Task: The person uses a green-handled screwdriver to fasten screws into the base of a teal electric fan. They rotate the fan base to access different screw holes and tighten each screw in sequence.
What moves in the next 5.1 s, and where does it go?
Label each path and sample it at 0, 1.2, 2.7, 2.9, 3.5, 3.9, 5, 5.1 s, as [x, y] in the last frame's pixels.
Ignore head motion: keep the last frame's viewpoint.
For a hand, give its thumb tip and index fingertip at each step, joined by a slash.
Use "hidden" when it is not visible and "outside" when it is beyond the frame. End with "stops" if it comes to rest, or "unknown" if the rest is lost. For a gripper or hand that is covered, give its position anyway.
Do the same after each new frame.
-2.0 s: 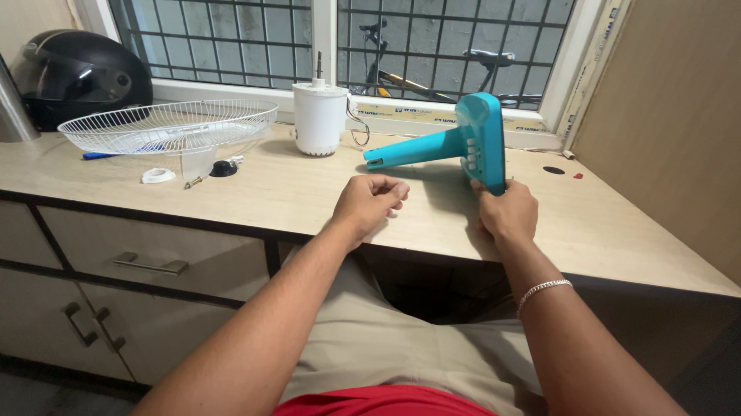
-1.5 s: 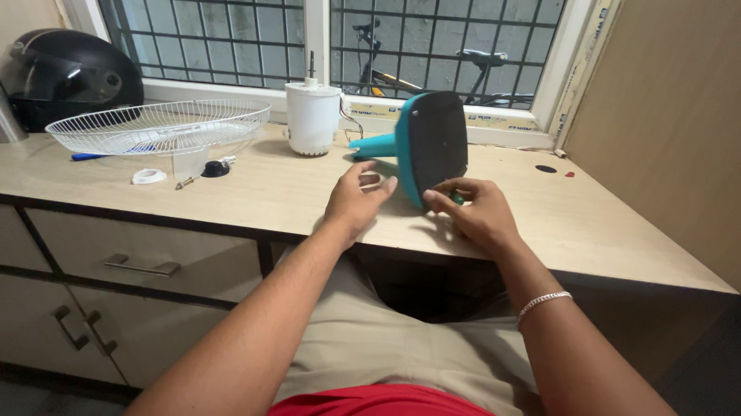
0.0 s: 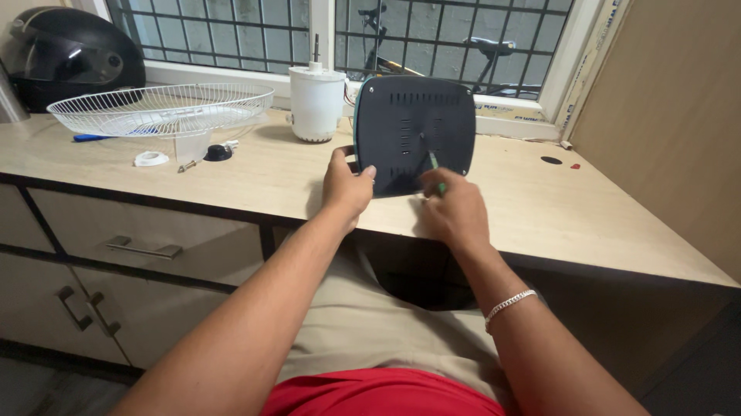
teal fan base: [415, 135] [381, 119] [368, 114] stops
green-handled screwdriver: [435, 166] [441, 181] [410, 195] [409, 194] [412, 196] [420, 207] [415, 201] [415, 202]
left hand: [373, 168]/[356, 152] [377, 155]/[337, 135] [380, 165]/[344, 142] [381, 165]/[342, 141] [381, 165]/[350, 147] stops
right hand: [428, 190]/[418, 174] [438, 181]/[441, 178] [412, 197]/[414, 204] [412, 196]/[412, 204] [413, 194]/[420, 200] [406, 210]/[412, 204] [406, 206]/[408, 196] [408, 203]/[406, 194]

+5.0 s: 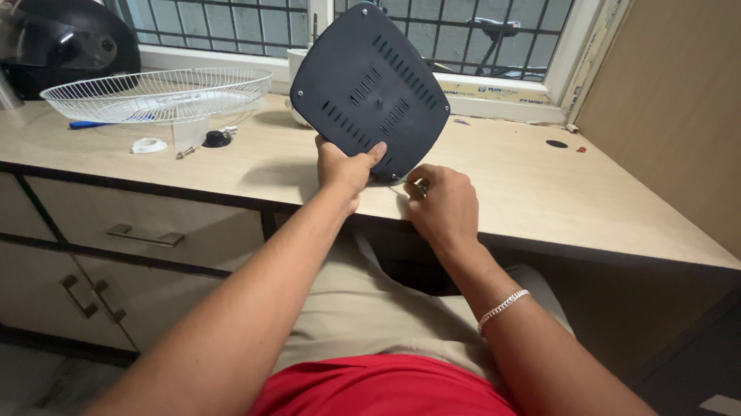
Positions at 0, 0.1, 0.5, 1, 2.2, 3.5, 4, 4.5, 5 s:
teal fan base: [370, 94] [371, 95] [371, 95] [373, 95] [379, 98] [456, 115] [452, 129] [438, 135] [436, 144]
green-handled screwdriver: [417, 185] [416, 186] [410, 182] [405, 183] [462, 152] [521, 160] [514, 181] [516, 173] [521, 157]
left hand: [382, 147]/[345, 132] [384, 147]/[347, 132] [385, 149]/[346, 133] [383, 147]/[348, 129] [356, 111]/[343, 123] [388, 162]/[373, 139] [385, 170]/[374, 148] [364, 173]/[368, 148] [374, 174]/[372, 149]
right hand: [407, 190]/[409, 180] [409, 186]/[407, 178] [410, 185]/[404, 181] [401, 181]/[403, 178] [439, 145]/[452, 178] [523, 133]/[501, 126] [508, 153]/[502, 146] [502, 163]/[490, 154] [499, 152]/[486, 162]

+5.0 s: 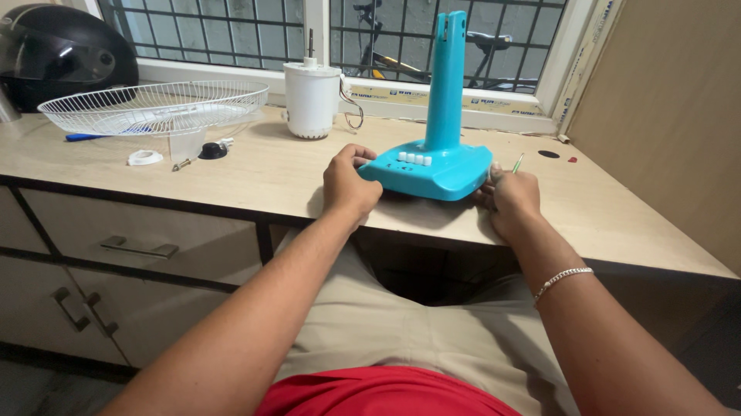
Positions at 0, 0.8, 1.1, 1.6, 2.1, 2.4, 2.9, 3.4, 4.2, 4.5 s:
teal fan base: [433, 156] [438, 158] [439, 161] [444, 162] [456, 157] [470, 155] [507, 154] stops
green-handled screwdriver: [516, 168] [510, 167] [505, 165] [462, 161] [473, 160] [493, 161] [531, 149] [377, 175] [356, 172] [360, 171]
left hand: [371, 184]/[370, 161] [380, 190]/[387, 177] [380, 190]/[387, 181] [382, 187]/[391, 182] [384, 189]/[391, 182] [386, 189]/[391, 182] [385, 186]/[391, 180] [364, 192]/[366, 187] [197, 161]/[164, 166] [204, 169]/[191, 167]
right hand: [495, 163]/[483, 173] [486, 168]/[483, 169] [484, 168]/[485, 167] [457, 167]/[447, 164] [478, 180]/[462, 164] [494, 175]/[480, 163] [531, 147]/[524, 148] [369, 187]/[377, 181] [352, 184]/[360, 181] [353, 181]/[361, 181]

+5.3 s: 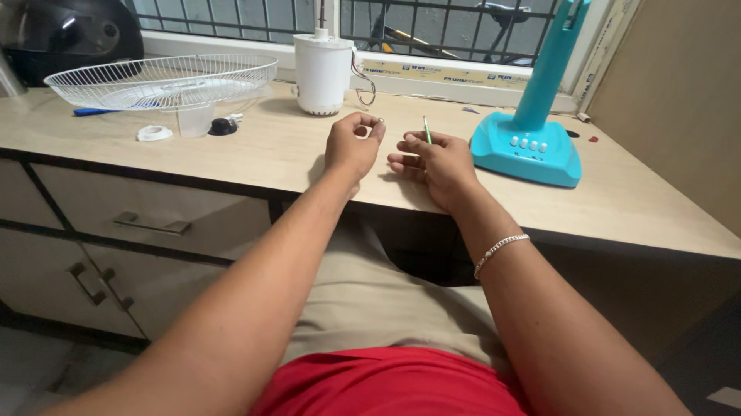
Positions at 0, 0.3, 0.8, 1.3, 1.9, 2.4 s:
metal bolt: [377, 122] [389, 133] [387, 133] [397, 129] stops
left hand: [384, 126]/[377, 129] [395, 137]/[390, 138] [397, 128]/[390, 136] [382, 131]/[394, 119] [394, 138]/[399, 125] [398, 139]/[398, 127]
right hand: [411, 138]/[406, 139] [400, 137]/[390, 140] [398, 141]/[393, 136] [409, 133]/[403, 135] stops

